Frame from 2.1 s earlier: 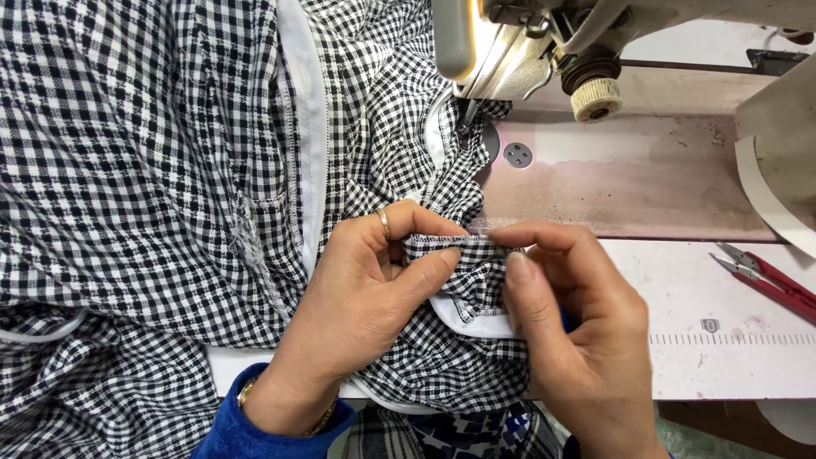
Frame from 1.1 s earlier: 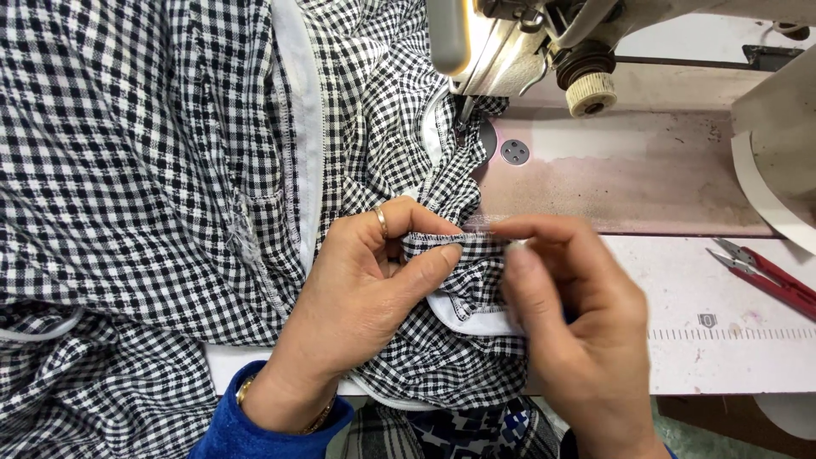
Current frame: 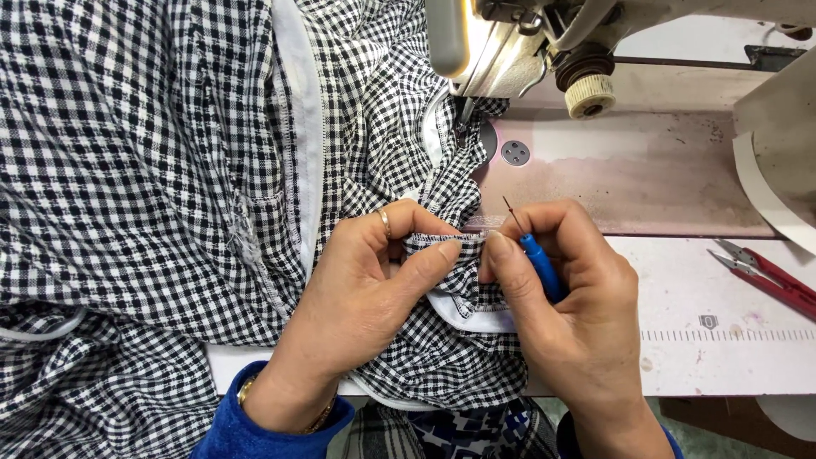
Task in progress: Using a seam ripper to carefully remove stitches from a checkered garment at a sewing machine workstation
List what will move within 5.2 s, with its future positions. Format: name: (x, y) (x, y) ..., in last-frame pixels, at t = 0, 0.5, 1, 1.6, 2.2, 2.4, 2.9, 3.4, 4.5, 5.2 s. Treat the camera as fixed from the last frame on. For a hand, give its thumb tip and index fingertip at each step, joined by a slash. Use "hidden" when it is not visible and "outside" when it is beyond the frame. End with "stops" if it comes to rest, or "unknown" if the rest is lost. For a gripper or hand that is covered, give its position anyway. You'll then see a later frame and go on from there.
blue-handled seam ripper: (537, 259) (544, 277) (539, 300) (537, 297) (537, 298) (535, 298) (536, 301) (537, 306) (557, 277) (616, 243)
right hand: (493, 240)/(501, 250) (511, 247)/(497, 233) (491, 262)/(477, 239) (487, 263)/(478, 240) (489, 262)/(477, 242) (488, 262)/(477, 241) (489, 263)/(478, 238) (491, 262)/(483, 243) (523, 252)/(524, 234) (574, 225)/(583, 235)

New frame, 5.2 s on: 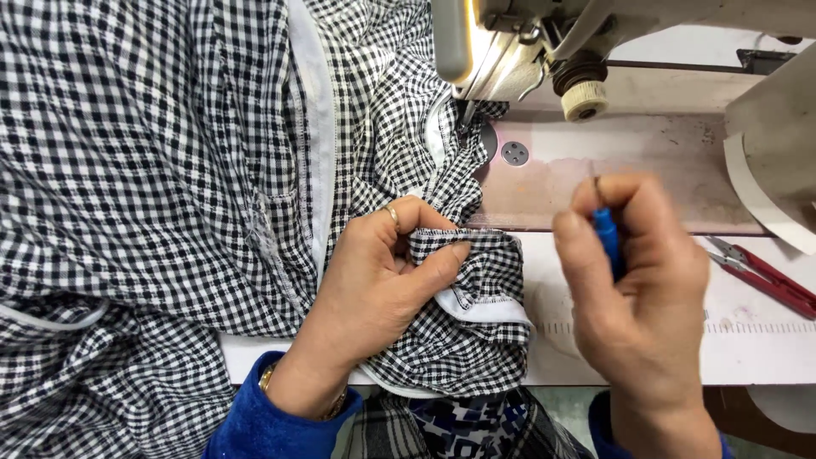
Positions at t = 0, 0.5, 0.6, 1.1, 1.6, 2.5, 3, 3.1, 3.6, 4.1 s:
blue-handled seam ripper: (607, 232) (548, 249) (531, 242) (538, 242) (515, 236) (607, 260) (585, 260) (585, 254) (619, 263) (728, 349)
black-and-white checkered garment: (278, 200) (279, 201) (281, 201) (284, 197) (282, 199) (292, 195) (287, 206) (284, 209) (275, 204) (333, 226)
left hand: (461, 250)/(451, 248) (461, 246)/(464, 241) (459, 247)/(462, 243) (460, 242)/(463, 244) (461, 242)/(464, 247) (462, 238)/(462, 245) (459, 249)/(457, 253) (460, 252)/(459, 253) (458, 240)/(448, 257) (474, 234)/(460, 254)
right hand: (567, 215)/(576, 225) (490, 235)/(484, 226) (481, 227)/(479, 230) (480, 230)/(483, 221) (488, 234)/(490, 235) (535, 250)/(544, 245) (537, 259)/(528, 259) (551, 260)/(538, 267) (582, 251)/(580, 254) (696, 317)/(722, 368)

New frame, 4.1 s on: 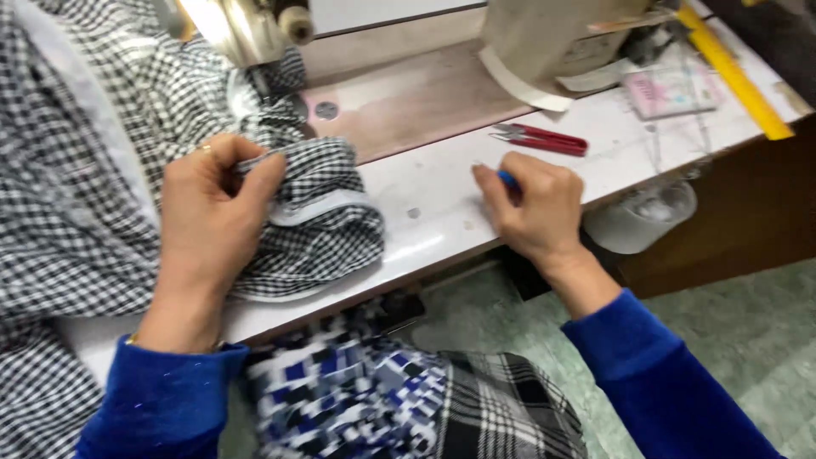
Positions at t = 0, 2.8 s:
blue-handled seam ripper: (507, 180) outside
left hand: (278, 157)/(273, 177) outside
right hand: (479, 167)/(512, 197) outside

